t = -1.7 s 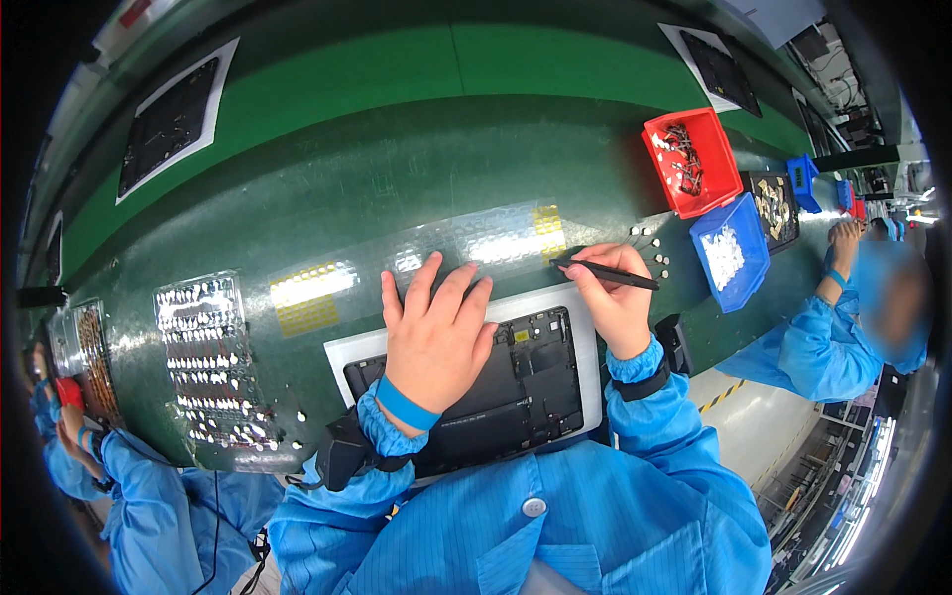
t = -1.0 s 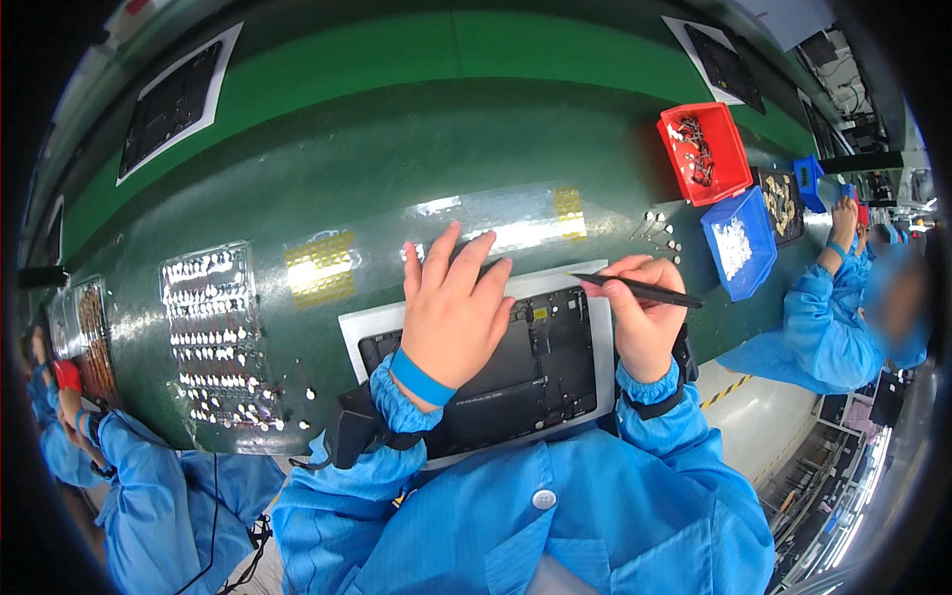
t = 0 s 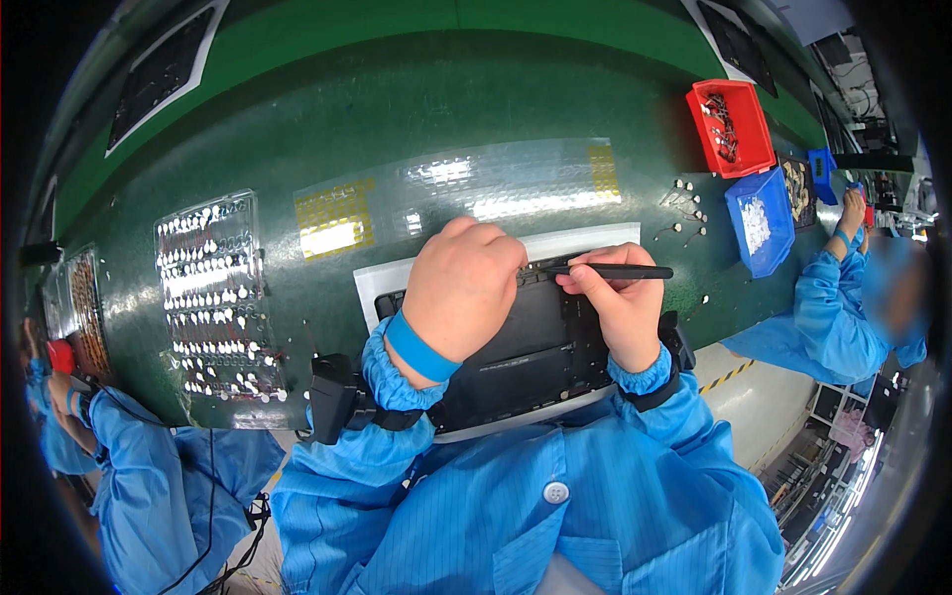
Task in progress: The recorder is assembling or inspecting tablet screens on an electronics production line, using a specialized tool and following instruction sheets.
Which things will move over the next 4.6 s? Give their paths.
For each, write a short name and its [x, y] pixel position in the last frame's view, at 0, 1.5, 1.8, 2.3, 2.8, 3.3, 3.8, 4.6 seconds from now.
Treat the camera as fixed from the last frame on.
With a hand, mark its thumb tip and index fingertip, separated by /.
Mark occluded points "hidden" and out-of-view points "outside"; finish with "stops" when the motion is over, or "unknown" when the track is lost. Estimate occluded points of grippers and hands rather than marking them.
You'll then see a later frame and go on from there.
black tweezers: [610, 272] [605, 277] [674, 286] [689, 249] [695, 284] [692, 294] [689, 293] [680, 264]
black tablet housing: [503, 345] [503, 345] [500, 332] [513, 208] outside outside stops
white foam sheet: [503, 339] [503, 339] [501, 325] [527, 203] outside outside stops
black tablet housing: [738, 45] [738, 45] [738, 45] [738, 45] [738, 45] [728, 29] [675, 26] outside
white foam sheet: [727, 45] [727, 45] [727, 45] [727, 45] [727, 45] [724, 24] [677, 24] outside
left hand: [505, 269]/[514, 261] [499, 271]/[498, 257] [495, 269]/[494, 263] [464, 113]/[485, 96] outside [627, 14]/[638, 14] outside outside
right hand: [577, 267]/[592, 264] [563, 270]/[577, 264] [652, 269]/[658, 268] [690, 252]/[697, 239] [687, 259]/[698, 258] [680, 271]/[691, 264] [678, 270]/[690, 263] [673, 257]/[688, 256]

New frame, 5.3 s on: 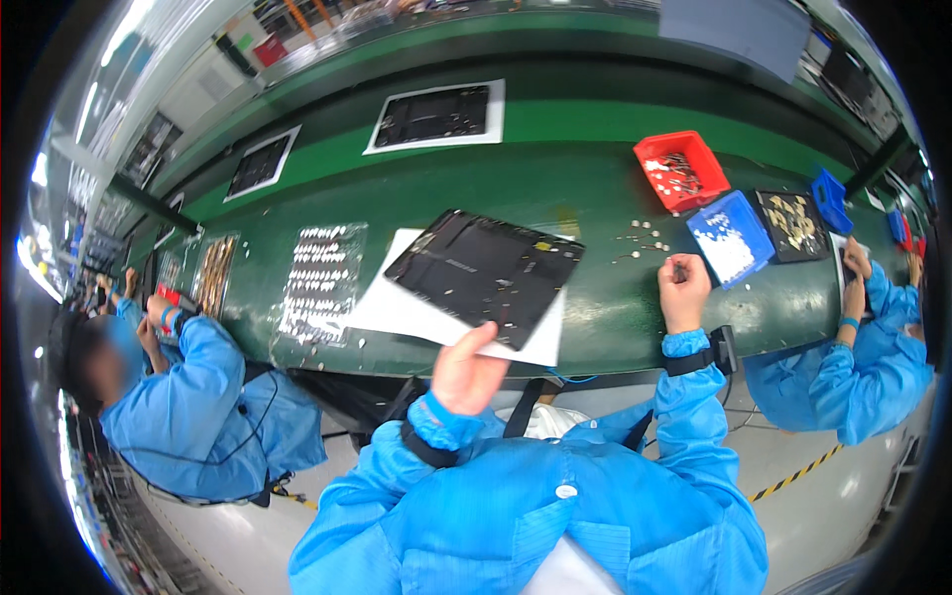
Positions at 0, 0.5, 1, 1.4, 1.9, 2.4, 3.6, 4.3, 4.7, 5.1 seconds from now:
black tweezers: [680, 272] [704, 260] [704, 251] [694, 227] [654, 219] [655, 264] [586, 322] [578, 326] [573, 326] [571, 335]
black tablet housing: [485, 274] [485, 297] [496, 297] [497, 293] [497, 293] [497, 293] [510, 278] stops
white foam sheet: [458, 297] [468, 326] [490, 314] stops
clear tray of small wired parts: [323, 283] [323, 283] [323, 283] [323, 283] [323, 283] [323, 283] [323, 283] [330, 267] [330, 242] [331, 234]
left hand: [490, 323]/[492, 293] [549, 335]/[544, 312] [591, 362]/[590, 321] [593, 379]/[593, 352] [555, 385]/[550, 358] [491, 387]/[484, 373] [381, 338]/[358, 317] [386, 321]/[333, 291] [375, 275]/[332, 259] [369, 273]/[334, 251]
right hand: [668, 263]/[673, 263] [686, 253]/[690, 254] [684, 247]/[687, 241] [671, 229]/[675, 218] [628, 228]/[636, 219] [629, 261]/[631, 258] [575, 335]/[593, 333] [570, 335]/[586, 334] [566, 335]/[581, 334] [563, 338]/[576, 336]

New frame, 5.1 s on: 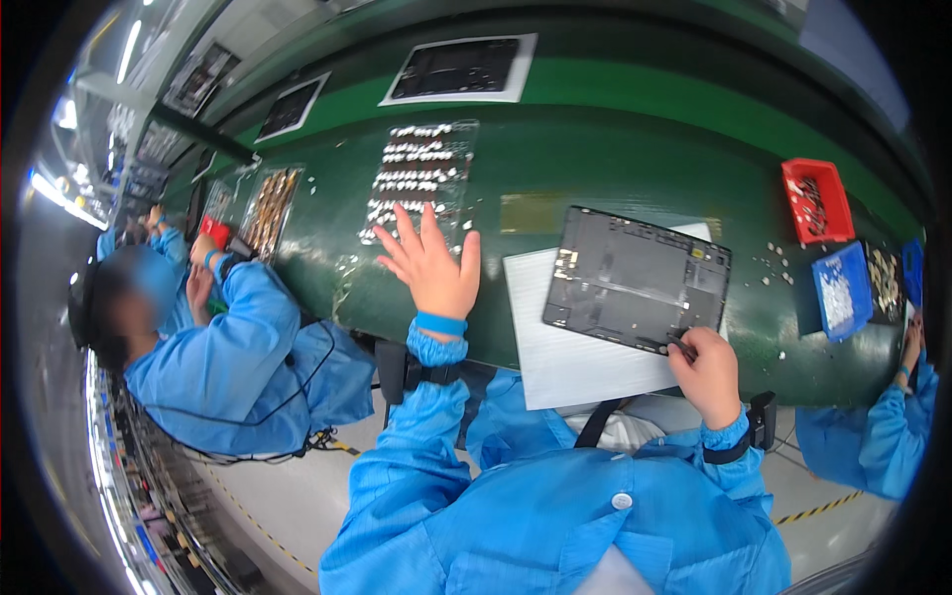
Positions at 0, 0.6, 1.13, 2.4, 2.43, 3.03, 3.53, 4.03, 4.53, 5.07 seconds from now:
black tweezers: [684, 350] [725, 322] [828, 199] [822, 171] [826, 171] [716, 231] [724, 228] [741, 221] stops
black tablet housing: [640, 283] [640, 293] [618, 301] [619, 307] [618, 306] [628, 310] [629, 310] [619, 328] stops
left hand: [468, 237]/[428, 206] [561, 342]/[560, 289] [551, 346]/[552, 321] [556, 349]/[545, 345] [557, 348]/[549, 342] [635, 251]/[644, 238] [632, 249]/[642, 240] [666, 256]/[675, 229] [665, 263]/[675, 230] unknown
right hand: [676, 351]/[688, 351] [721, 325]/[727, 319] [824, 214]/[825, 208] [813, 182]/[817, 185] [817, 182]/[820, 185] [701, 240]/[705, 243] [713, 231]/[720, 237] [719, 214]/[725, 210] stops

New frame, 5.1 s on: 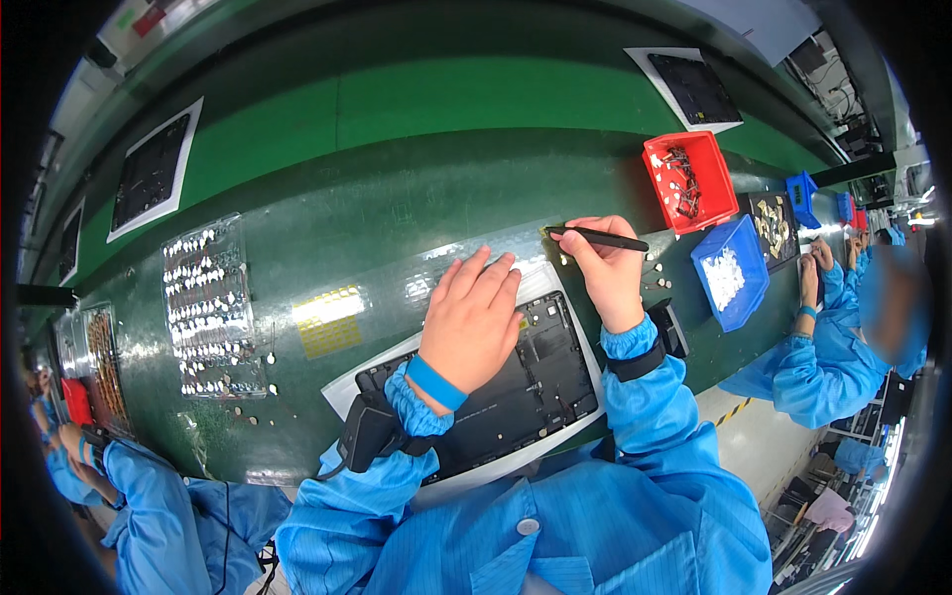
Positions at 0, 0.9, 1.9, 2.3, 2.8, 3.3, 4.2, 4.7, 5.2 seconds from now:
black tweezers: [599, 238] [603, 235] [589, 311] [564, 319] [562, 321] [562, 322] [704, 368] [690, 348] [677, 363]
black tablet housing: [483, 387] [483, 387] [483, 387] [483, 387] [483, 387] [483, 387] [478, 378] [523, 212] [402, 54]
white foam sheet: [473, 387] [473, 387] [473, 387] [473, 387] [473, 387] [473, 387] [474, 392] [588, 270] [428, 40]
right hand: [568, 234]/[576, 227] [574, 228]/[583, 226] [558, 310]/[567, 302] [529, 319]/[543, 311] [529, 319]/[542, 315] [527, 319]/[540, 312] [690, 356]/[700, 352] [677, 338]/[686, 334] [662, 355]/[676, 351]

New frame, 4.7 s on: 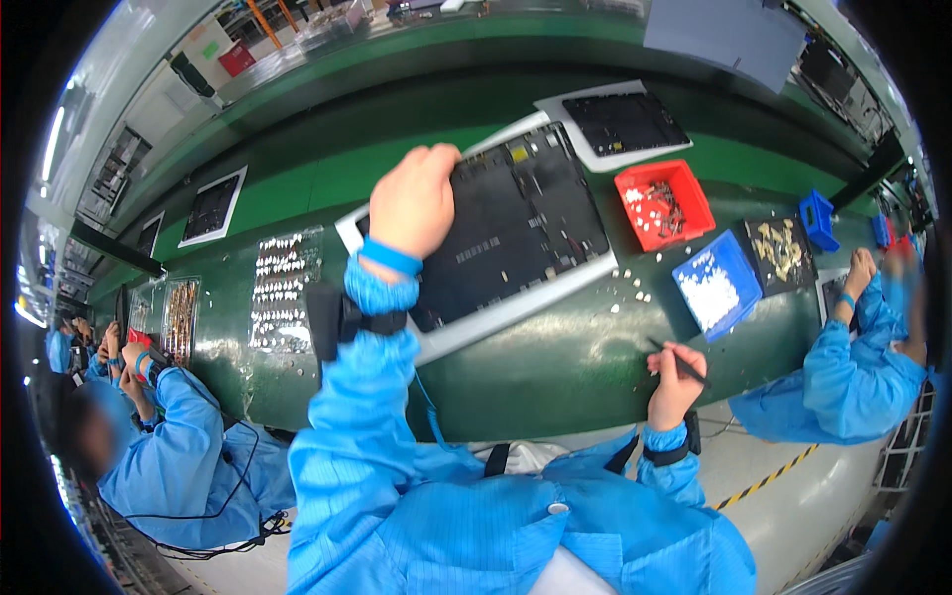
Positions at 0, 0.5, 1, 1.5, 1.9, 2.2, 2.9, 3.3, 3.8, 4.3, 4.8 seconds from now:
black tweezers: [678, 363] [665, 377] [664, 382] [662, 384] [676, 374] [685, 361] [656, 294] [556, 403] [508, 412] [485, 398] [664, 223]
black tablet housing: [488, 231] [434, 131] [319, 166] stops
white foam sheet: [482, 241] [429, 137] [315, 178] stops
black tablet housing: [625, 123] [625, 123] [593, 113] [589, 125] [565, 99] [510, 141] [464, 399] [455, 389] [475, 387] [475, 386] [482, 369]
white foam sheet: [611, 126] [611, 126] [594, 118] [588, 132] [544, 117] [468, 158] [468, 389] [459, 386] [479, 375] [469, 370] [479, 372]
left hand: [433, 174]/[445, 163] [417, 94]/[423, 87] [521, 122]/[530, 118] [539, 102]/[527, 101] [503, 65]/[502, 73] [393, 124]/[408, 117] [498, 433]/[487, 405] [505, 472]/[522, 460] [441, 325]/[445, 308] [441, 321]/[448, 315] [460, 312]/[469, 298]
right hand: [664, 353]/[673, 350] [650, 370]/[664, 366] [644, 377]/[662, 370] [641, 377]/[658, 372] [659, 364]/[675, 360] [676, 352]/[673, 348] [654, 299]/[658, 294] [540, 406]/[544, 399] [514, 423]/[520, 412] [510, 413]/[512, 402] [661, 234]/[665, 221]

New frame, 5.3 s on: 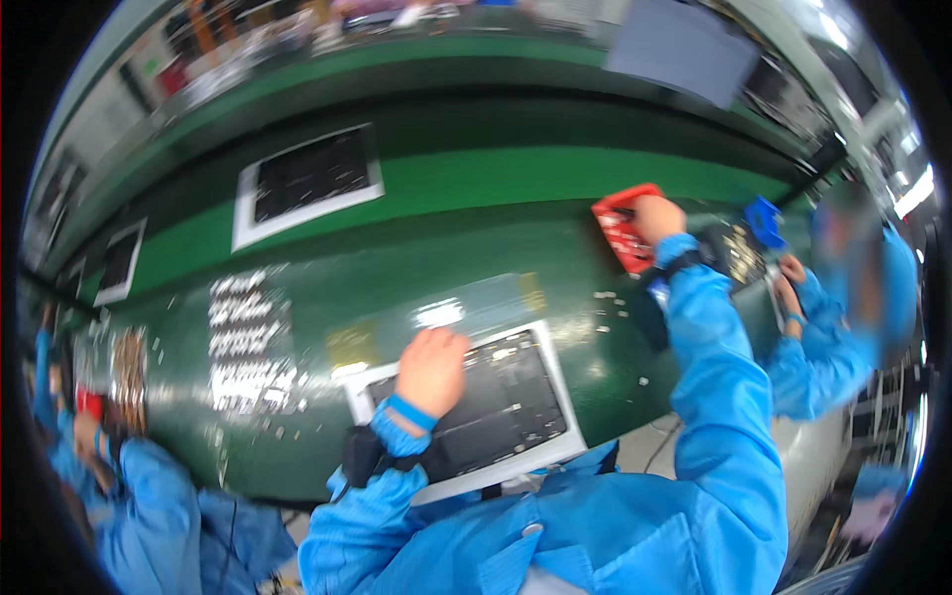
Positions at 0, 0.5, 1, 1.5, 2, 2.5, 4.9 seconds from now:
black tweezers: [625, 213] [680, 184] [631, 390] [625, 365] [582, 335] [549, 311] [589, 313]
left hand: [455, 357]/[463, 351] [485, 342]/[486, 330] [555, 404]/[561, 393] [552, 438]/[527, 426] [486, 419]/[486, 401] [461, 347]/[464, 342] [503, 362]/[510, 327]
right hand: [640, 219]/[641, 214] [678, 192]/[677, 182] [600, 374]/[596, 366] [593, 380]/[588, 373] [576, 359]/[577, 357] [540, 327]/[552, 325] [559, 313]/[572, 312]

